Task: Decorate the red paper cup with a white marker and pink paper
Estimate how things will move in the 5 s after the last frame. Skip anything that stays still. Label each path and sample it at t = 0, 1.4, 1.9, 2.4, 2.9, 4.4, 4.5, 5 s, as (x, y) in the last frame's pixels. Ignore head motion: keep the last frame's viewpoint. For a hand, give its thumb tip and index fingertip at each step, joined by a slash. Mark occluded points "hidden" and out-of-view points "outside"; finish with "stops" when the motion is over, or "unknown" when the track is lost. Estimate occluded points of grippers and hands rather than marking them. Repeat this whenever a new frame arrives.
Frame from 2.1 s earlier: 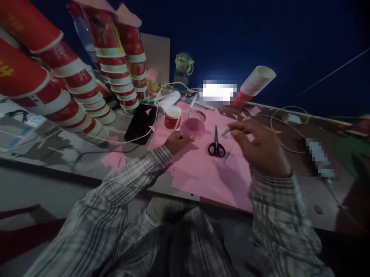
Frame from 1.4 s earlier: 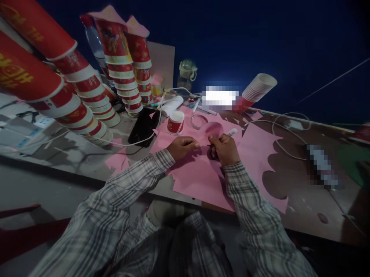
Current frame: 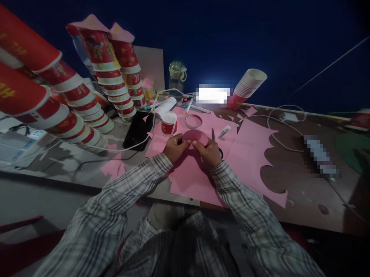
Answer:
red paper cup: (169, 123) (169, 123) (169, 123) (169, 124) (183, 134) stops
pink paper circle: (195, 138) (194, 132) (203, 144) (207, 142) (212, 142) (202, 140) (202, 140) (195, 155)
left hand: (193, 141)/(187, 144) (197, 144)/(189, 149) (199, 147)/(197, 160) (174, 126)/(157, 106) (190, 142)/(184, 122) (189, 137)/(182, 127) (186, 131)/(182, 127) (176, 122)/(184, 125)
right hand: (194, 141)/(194, 142) (216, 133)/(200, 126) (205, 146)/(205, 123) (212, 138)/(206, 123) (214, 138)/(212, 119) (210, 132)/(203, 125) (209, 132)/(203, 126) (201, 137)/(200, 129)

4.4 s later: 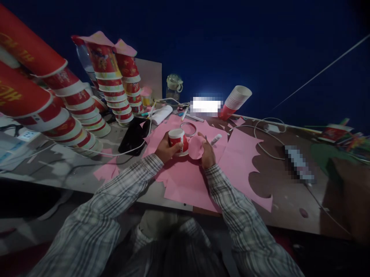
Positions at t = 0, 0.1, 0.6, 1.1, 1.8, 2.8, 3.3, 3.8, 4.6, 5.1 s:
red paper cup: (178, 142) (178, 142) (178, 140) (174, 136) (175, 137) (181, 151) stops
pink paper circle: (196, 147) (195, 147) (156, 138) stops
left hand: (184, 143)/(178, 134) (181, 137)/(177, 134) (172, 129)/(179, 132) (166, 123)/(172, 126) (169, 127)/(173, 127) (183, 145)/(184, 144) (183, 145)/(184, 144) (184, 146)/(185, 144) (185, 151)/(186, 145) (183, 148)/(185, 145)
right hand: (203, 139)/(197, 132) (202, 139)/(197, 134) (195, 144)/(194, 137) (192, 154)/(188, 143) (196, 144)/(196, 137) (190, 149)/(185, 147) (191, 149)/(185, 146) (193, 148)/(187, 145) (193, 122)/(190, 119) unknown

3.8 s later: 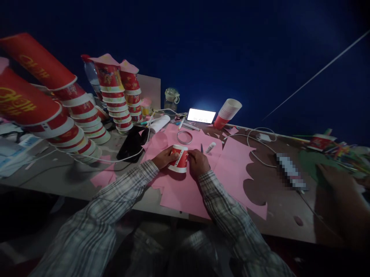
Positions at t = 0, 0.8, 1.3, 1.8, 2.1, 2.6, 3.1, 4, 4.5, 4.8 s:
white marker with orange end: (191, 127) (191, 127) (191, 129) (191, 131) (190, 133) (190, 163) (196, 169) (192, 162) (193, 165) (202, 166)
right hand: (189, 155)/(184, 152) (189, 130)/(187, 127) unknown

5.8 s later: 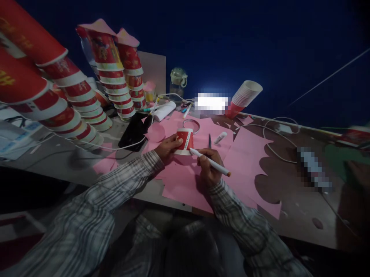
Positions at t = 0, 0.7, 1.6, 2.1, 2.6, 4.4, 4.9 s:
white marker with orange end: (210, 162) (211, 158) (210, 158) (210, 158) (210, 158) (216, 155) (211, 149)
left hand: (184, 139)/(187, 137) (186, 142)/(188, 137) (187, 143)/(190, 137) (187, 145)/(189, 139) (187, 146)/(190, 139) (184, 142)/(188, 137) (180, 138)/(185, 135)
right hand: (201, 156)/(197, 152) (203, 154)/(201, 149) (200, 153)/(199, 149) (201, 153)/(200, 148) (202, 152)/(201, 147) (208, 150)/(207, 139) (207, 147)/(203, 136)

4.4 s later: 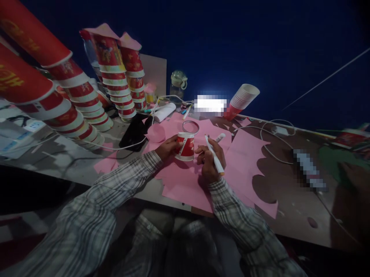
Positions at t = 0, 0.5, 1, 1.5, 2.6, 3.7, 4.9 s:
white marker with orange end: (214, 155) (208, 150) (209, 154) (203, 155) (208, 154) (208, 157) hidden
left hand: (184, 143)/(187, 138) (181, 138)/(185, 135) (186, 143)/(190, 139) (190, 154)/(190, 140) stops
right hand: (207, 150)/(206, 140) (206, 148)/(202, 137) (204, 148)/(198, 141) (198, 150)/(194, 143) (201, 148)/(198, 142) (201, 151)/(197, 146) unknown

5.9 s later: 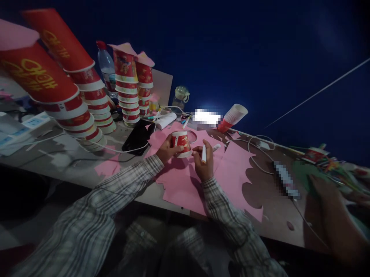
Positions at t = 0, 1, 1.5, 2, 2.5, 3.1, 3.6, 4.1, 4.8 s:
red paper cup: (182, 144) (167, 130) (168, 130) (171, 133) (188, 155) (188, 153) (189, 152) stops
white marker with orange end: (204, 153) hidden hidden hidden (191, 130) (191, 130) (191, 130) (191, 130) hidden
white marker: (186, 123) hidden hidden hidden (211, 147) (209, 146) (203, 148) stops
left hand: (185, 147)/(181, 135) (170, 129)/(165, 121) (171, 131)/(166, 122) (174, 133)/(169, 123) (189, 157)/(189, 146) (188, 158)/(188, 143) (182, 150)/(181, 136) (188, 125)/(189, 123) (190, 130)/(188, 126)
right hand: (195, 152)/(202, 140) (180, 130)/(191, 125) (181, 122)/(187, 124) (190, 119)/(193, 119) (220, 145)/(220, 146) (196, 154)/(201, 144) (188, 156)/(199, 144) (188, 155)/(197, 143) (189, 155)/(196, 143)

